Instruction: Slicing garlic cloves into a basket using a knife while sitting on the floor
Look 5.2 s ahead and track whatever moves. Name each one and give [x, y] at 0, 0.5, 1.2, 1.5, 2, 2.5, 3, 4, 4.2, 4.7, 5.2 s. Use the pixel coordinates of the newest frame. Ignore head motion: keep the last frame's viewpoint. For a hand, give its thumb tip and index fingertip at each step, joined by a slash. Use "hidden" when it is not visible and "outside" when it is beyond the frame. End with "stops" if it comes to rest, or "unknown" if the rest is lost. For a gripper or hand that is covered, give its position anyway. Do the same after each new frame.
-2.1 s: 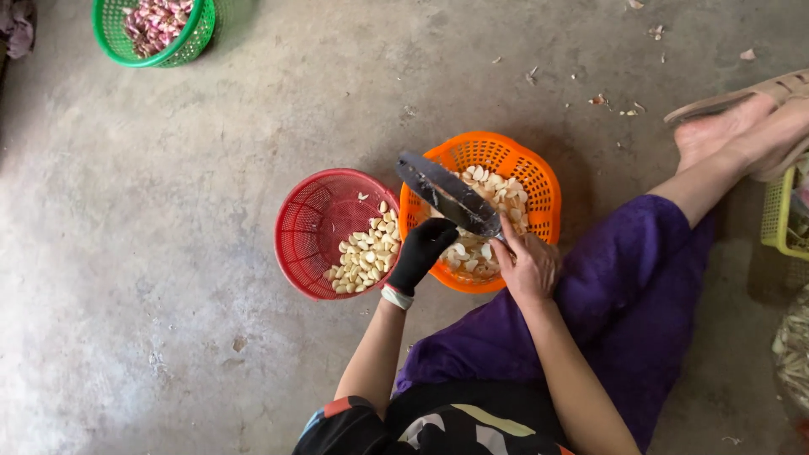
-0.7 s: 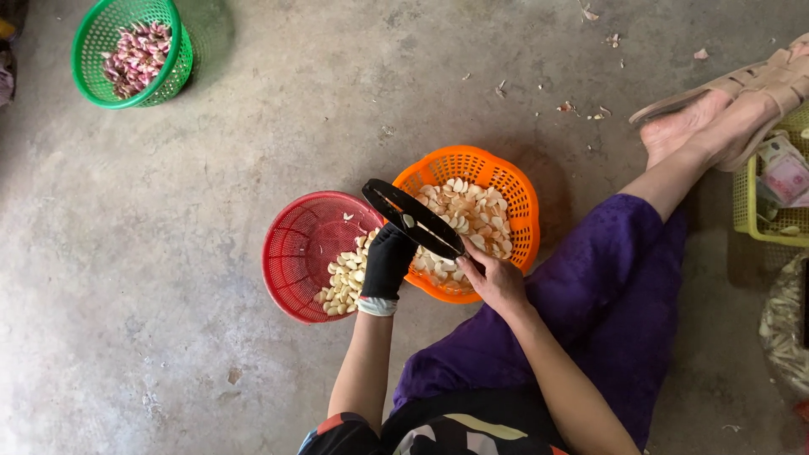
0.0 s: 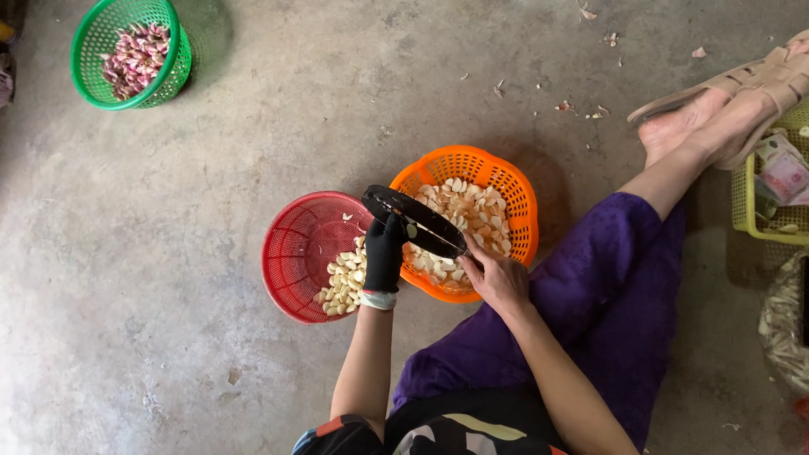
black slotted slicing knife: [417, 222] [432, 209] [406, 231] [408, 229] [423, 217] [420, 220] [418, 222] [449, 193] [435, 208] [414, 226] [410, 232]
left hand: [394, 212]/[396, 216] [411, 238]/[409, 238] [380, 227]/[381, 225] [394, 237]/[399, 232] [414, 242]/[417, 236] [401, 213]/[406, 218] [399, 213]/[406, 220] [371, 244]/[369, 240] [375, 241]/[376, 235] [377, 236]/[376, 225] [401, 230]/[402, 229]
right hand: [463, 260]/[465, 235] [471, 252]/[478, 226] [453, 266]/[456, 248] [458, 266]/[460, 244] [466, 261]/[469, 241] [465, 259]/[469, 236] [463, 258]/[467, 235] [481, 247]/[493, 229] [475, 251]/[486, 232] [461, 261]/[463, 242] [460, 266]/[459, 242]

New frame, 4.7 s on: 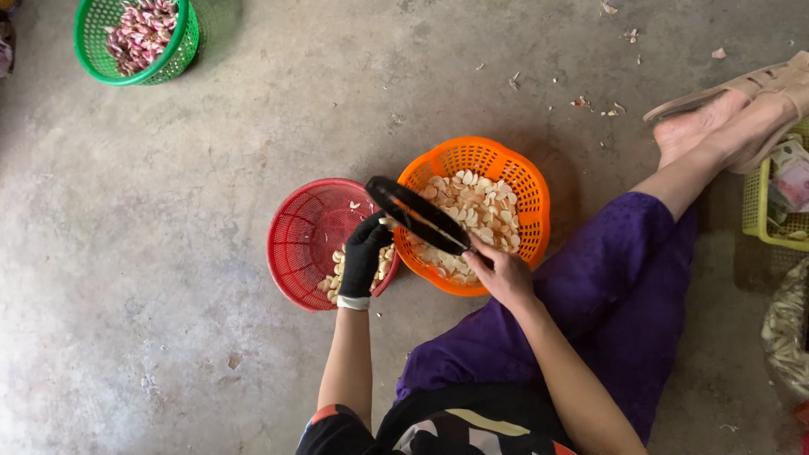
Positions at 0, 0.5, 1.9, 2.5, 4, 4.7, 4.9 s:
left hand: [383, 227]/[381, 215] [408, 221]/[409, 220] [408, 207]/[405, 217] [422, 211]/[422, 219] [406, 225]/[411, 224] [412, 208]/[411, 209] [406, 203]/[407, 205]

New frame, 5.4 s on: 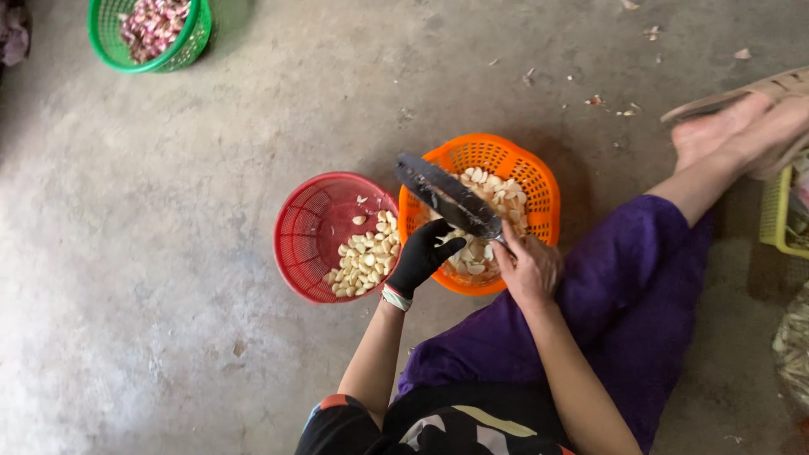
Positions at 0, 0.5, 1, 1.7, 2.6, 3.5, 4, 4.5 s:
black slotted slicing knife: [451, 197] [458, 195] [429, 218] [441, 208] [439, 212] [455, 196] [443, 211] [430, 220]
left hand: [458, 235]/[449, 223] [374, 219]/[367, 213] [419, 220]/[422, 225] [430, 216]/[423, 202] [419, 201]/[419, 205] [388, 215]/[383, 221] [391, 220]/[383, 212] [417, 216]/[420, 218]
right hand: [491, 245]/[501, 224] [494, 247]/[503, 228] [477, 261]/[482, 238] [483, 257]/[490, 236] [482, 257]/[489, 233] [494, 247]/[506, 224] [484, 256]/[490, 231] [480, 259]/[480, 233]

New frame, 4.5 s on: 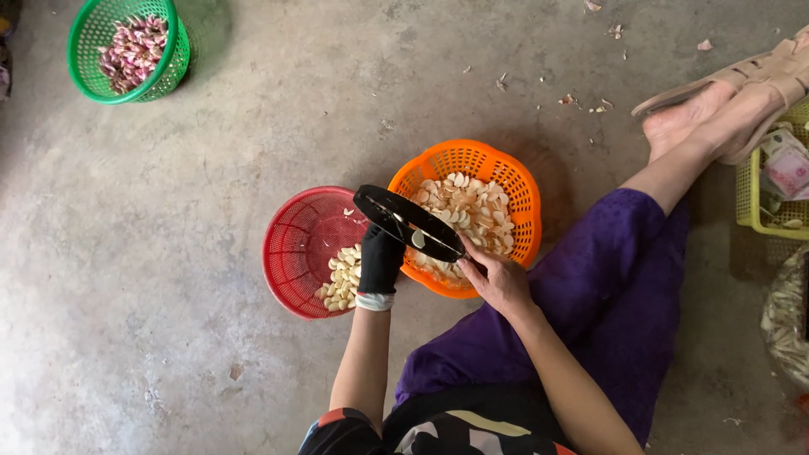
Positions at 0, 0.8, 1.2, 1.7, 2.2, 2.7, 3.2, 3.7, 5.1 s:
black slotted slicing knife: [412, 225] [421, 216] [419, 219] [424, 214] [433, 201] [412, 222] [408, 227] [417, 217] [422, 213]
left hand: [399, 223]/[402, 224] [402, 213]/[401, 214] [397, 208]/[398, 215] [446, 237]/[440, 238] [374, 234]/[368, 241] [371, 231]/[364, 227] [395, 225]/[397, 225] [410, 230]/[402, 220] [401, 211]/[405, 207]
right hand: [463, 260]/[461, 235] [468, 257]/[470, 231] [466, 256]/[467, 231] [471, 249]/[473, 229] [474, 248]/[485, 232] [462, 260]/[460, 237] [460, 261]/[457, 236] [465, 258]/[465, 234] [468, 251]/[469, 224]

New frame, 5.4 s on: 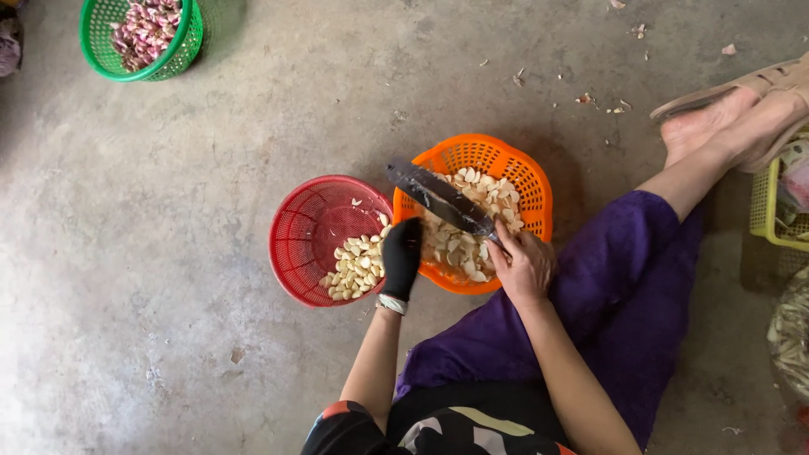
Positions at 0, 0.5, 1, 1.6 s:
black slotted slicing knife: [444, 198] [454, 187] [414, 222] [428, 211]
left hand: [425, 231]/[418, 222] [384, 214]/[379, 219] [398, 224]/[398, 218] [405, 209]/[409, 206]
right hand: [485, 242]/[493, 220] [490, 240]/[502, 221] [465, 258]/[464, 243] [472, 254]/[478, 232]

